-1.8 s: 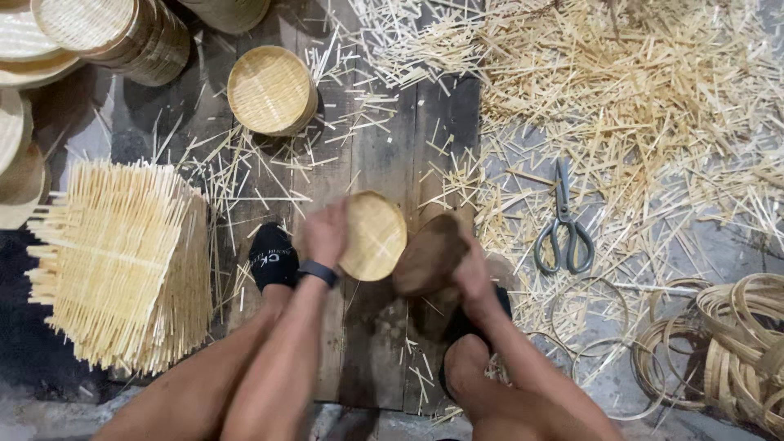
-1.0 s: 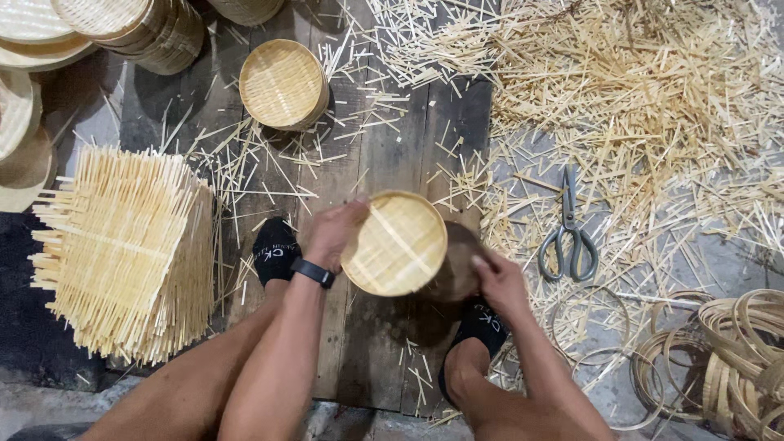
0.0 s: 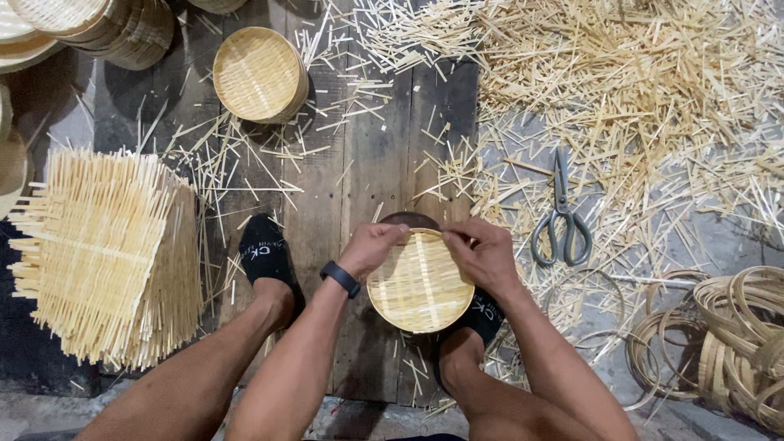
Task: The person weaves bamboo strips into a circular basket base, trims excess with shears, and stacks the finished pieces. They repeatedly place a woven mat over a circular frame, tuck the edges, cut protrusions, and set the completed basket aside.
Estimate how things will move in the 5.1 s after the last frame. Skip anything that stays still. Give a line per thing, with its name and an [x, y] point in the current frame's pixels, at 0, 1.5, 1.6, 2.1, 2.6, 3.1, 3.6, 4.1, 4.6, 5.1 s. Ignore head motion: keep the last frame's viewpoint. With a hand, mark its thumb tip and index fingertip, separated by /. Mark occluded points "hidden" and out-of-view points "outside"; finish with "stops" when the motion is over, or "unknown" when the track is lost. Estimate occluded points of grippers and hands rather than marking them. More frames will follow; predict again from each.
round woven bamboo basket: [420, 281] [260, 53] [263, 58] [270, 57] stops
woven bamboo mat: [91, 249] [91, 249] [91, 249] [103, 225] [49, 194] [421, 250] [424, 247] [435, 231] [428, 234] [428, 234]
thin bamboo hoop: [584, 309] [584, 309] [584, 309] [584, 309] [584, 309] [584, 309] [584, 309] [584, 309] [624, 304] [604, 318]
left hand: [405, 227]/[409, 232] [277, 114]/[282, 98] [282, 116]/[285, 100] [210, 211]/[136, 165] [40, 212]/[41, 220] [424, 312]/[435, 287] [386, 249]/[382, 238] [389, 236]/[379, 225] [385, 220]/[328, 190] [391, 212]/[358, 180]
right hand: [451, 232]/[449, 226] [496, 275]/[491, 273] [496, 275]/[491, 274] [487, 266]/[486, 265] [495, 259]/[495, 264] [473, 261]/[475, 256] [470, 257]/[473, 246] [474, 239]/[483, 231] [640, 274]/[658, 274] [625, 287]/[619, 276]

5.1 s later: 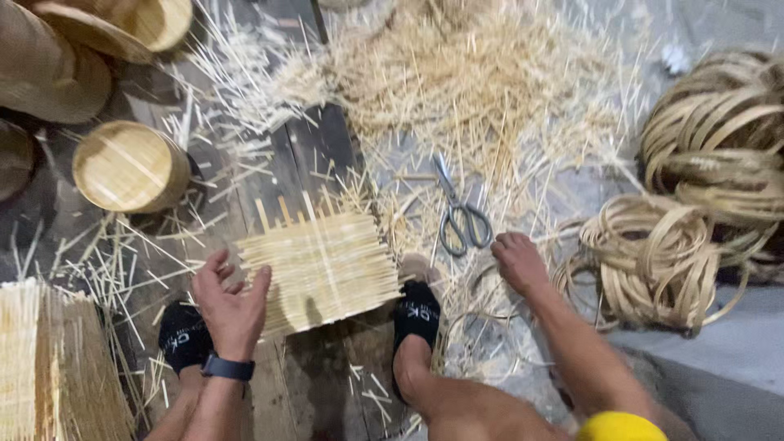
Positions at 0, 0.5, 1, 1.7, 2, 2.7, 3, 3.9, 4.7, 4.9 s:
thin bamboo hoop: [496, 288] [396, 400] [348, 428] [296, 327] [308, 334] [289, 312] [289, 306] [302, 298] [329, 264] [328, 262]
left hand: [267, 268]/[225, 250] [303, 225]/[364, 284] [230, 285]/[265, 350] [224, 256]/[230, 294] [223, 249]/[221, 287] [209, 242]/[228, 275] [202, 236]/[201, 264] [216, 242]/[225, 266] [285, 271]/[279, 268] [286, 271]/[278, 267]
right hand: [503, 256]/[495, 249] [361, 321]/[364, 316] [273, 368]/[280, 355] [332, 237]/[344, 280] [320, 236]/[341, 278] [339, 218]/[344, 263] [342, 215]/[347, 265] [328, 227]/[347, 259] [363, 240]/[366, 232] [362, 240]/[366, 230]

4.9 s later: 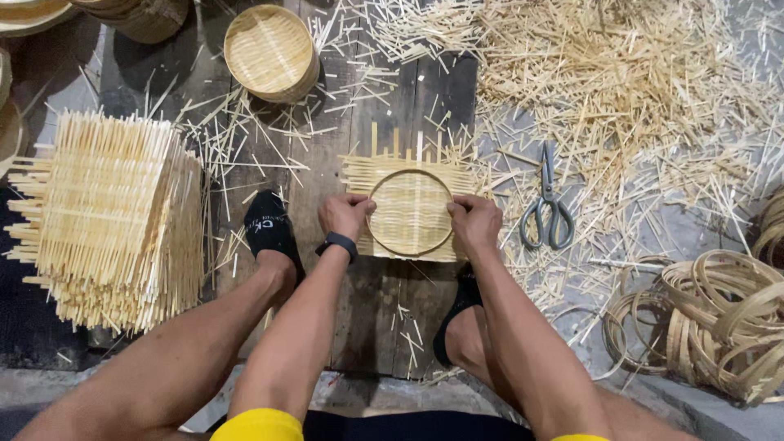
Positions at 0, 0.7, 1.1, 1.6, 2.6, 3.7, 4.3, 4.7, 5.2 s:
round dark wooden mold: hidden hidden hidden hidden hidden [419, 203] [393, 220] [405, 213] [409, 213]
woven bamboo mat: [409, 208] [409, 208] [409, 208] [412, 196] [409, 212] [426, 212] stops
large metal shears: [546, 200] [546, 200] [546, 200] [546, 200] [546, 200] [546, 200] [525, 218] [516, 221] [464, 233]
left hand: [371, 204]/[364, 199] [372, 207]/[366, 202] [372, 206]/[365, 203] [409, 171]/[410, 164] [407, 166]/[403, 171] [403, 239]/[412, 225] [412, 246]/[397, 193] [414, 245]/[424, 195] [413, 241]/[401, 191]
right hand: [453, 204]/[457, 197] [453, 205]/[458, 199] [452, 206]/[457, 200] [389, 251]/[398, 194] [424, 172]/[424, 179] [579, 240]/[580, 238] [516, 248]/[530, 237] [497, 237]/[505, 253] [448, 246]/[457, 261]

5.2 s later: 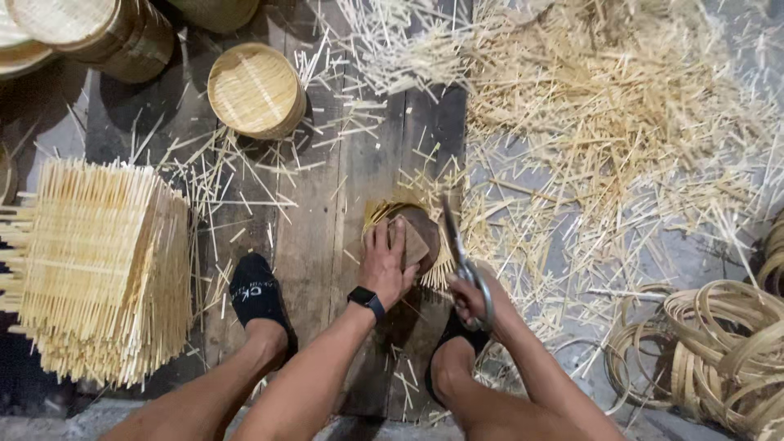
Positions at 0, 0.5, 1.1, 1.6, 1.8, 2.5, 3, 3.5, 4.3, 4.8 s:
woven bamboo mat: [429, 245] [431, 251] [421, 263] [408, 239] [410, 241] [414, 243] [412, 241] [414, 245] [413, 250] [401, 230]
large metal shears: [463, 266] [469, 251] [477, 245] [465, 242] [456, 236] [471, 243] [464, 247] [477, 246] [478, 251] [469, 246]
left hand: [412, 270]/[399, 220] [414, 275]/[409, 224] [392, 274]/[418, 233] [409, 270]/[402, 222] [410, 267]/[414, 224] [392, 276]/[419, 229] [407, 268]/[408, 219] [403, 270]/[420, 227] [408, 287]/[422, 236] [419, 274]/[390, 220]
right hand: [447, 277]/[458, 290] [479, 268]/[499, 262] [474, 262]/[502, 249] [468, 259]/[495, 242] [466, 254]/[489, 242] [479, 255]/[501, 250] [471, 266]/[493, 257] [477, 262]/[504, 248] [485, 256]/[498, 246] [475, 263]/[497, 249]

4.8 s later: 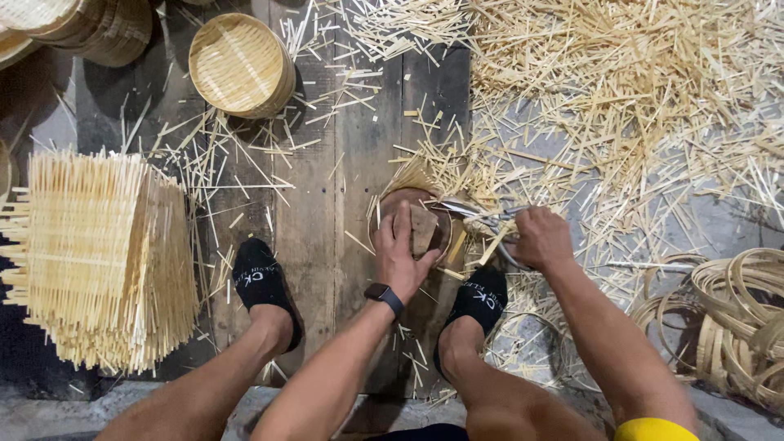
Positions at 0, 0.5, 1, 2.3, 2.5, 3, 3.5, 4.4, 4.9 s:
round dark wooden mold: [413, 227] [414, 227] [415, 231] [422, 245] [423, 242] [433, 253] [437, 256] [434, 235] [436, 225]
woven bamboo mat: [415, 208] [419, 220] [419, 224] [428, 239] [430, 239] [439, 245] [448, 249] [442, 235] [443, 227]
thin bamboo hoop: hidden hidden hidden hidden hidden [433, 248] [438, 253] [435, 236] [437, 226]
large metal shears: [490, 222] [482, 214] [478, 221] [472, 218] [515, 199] [570, 202] stops
left hand: [436, 254]/[403, 198] [421, 261]/[429, 206] [420, 265]/[434, 205] [406, 269]/[450, 233] [418, 271]/[444, 222] [426, 219]/[419, 203] [434, 225]/[426, 210] [400, 243]/[402, 241] [413, 251]/[414, 254]
right hand: [497, 240]/[521, 224] [491, 232]/[515, 219] [486, 237]/[512, 217] [484, 228]/[505, 222] [515, 215]/[527, 207] [481, 235]/[485, 225] [464, 230]/[469, 223] [470, 248]/[468, 254] [470, 244]/[472, 247]

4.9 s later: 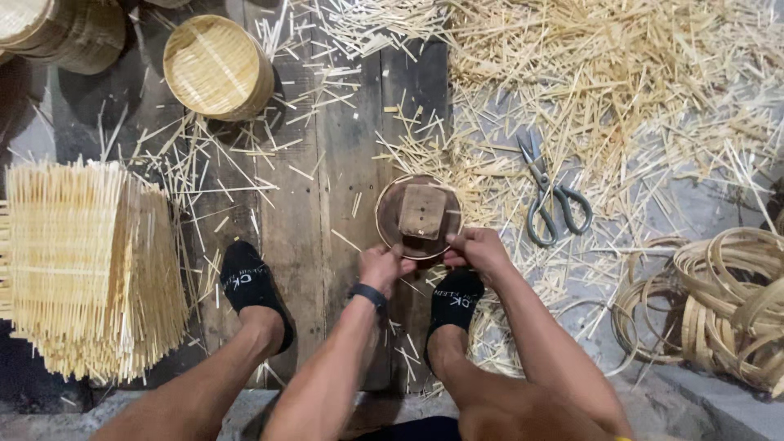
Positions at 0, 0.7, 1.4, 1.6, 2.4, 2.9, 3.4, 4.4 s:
round dark wooden mold: [419, 216] [413, 224] [482, 215] [488, 219] [497, 215] [407, 210] [393, 202] hidden
woven bamboo mat: [419, 216] [402, 200] [350, 215] [362, 190] [213, 47] [205, 49] stops
woven bamboo mat: [61, 251] [61, 251] [61, 251] [61, 251] [61, 251] [61, 251] [66, 248] [370, 215]
left hand: [397, 242]/[399, 246] [376, 204]/[382, 196] [405, 211]/[372, 191] [380, 234]/[385, 214] [234, 112]/[245, 91] [368, 194]/[376, 194] [158, 202]/[96, 189] [355, 275]/[365, 252]
right hand: [450, 232]/[453, 235] [414, 240]/[434, 219] [474, 229]/[508, 210] [482, 229]/[514, 215] [488, 224]/[518, 210] [448, 193]/[424, 194] [443, 219]/[439, 226] [433, 211]/[432, 207]

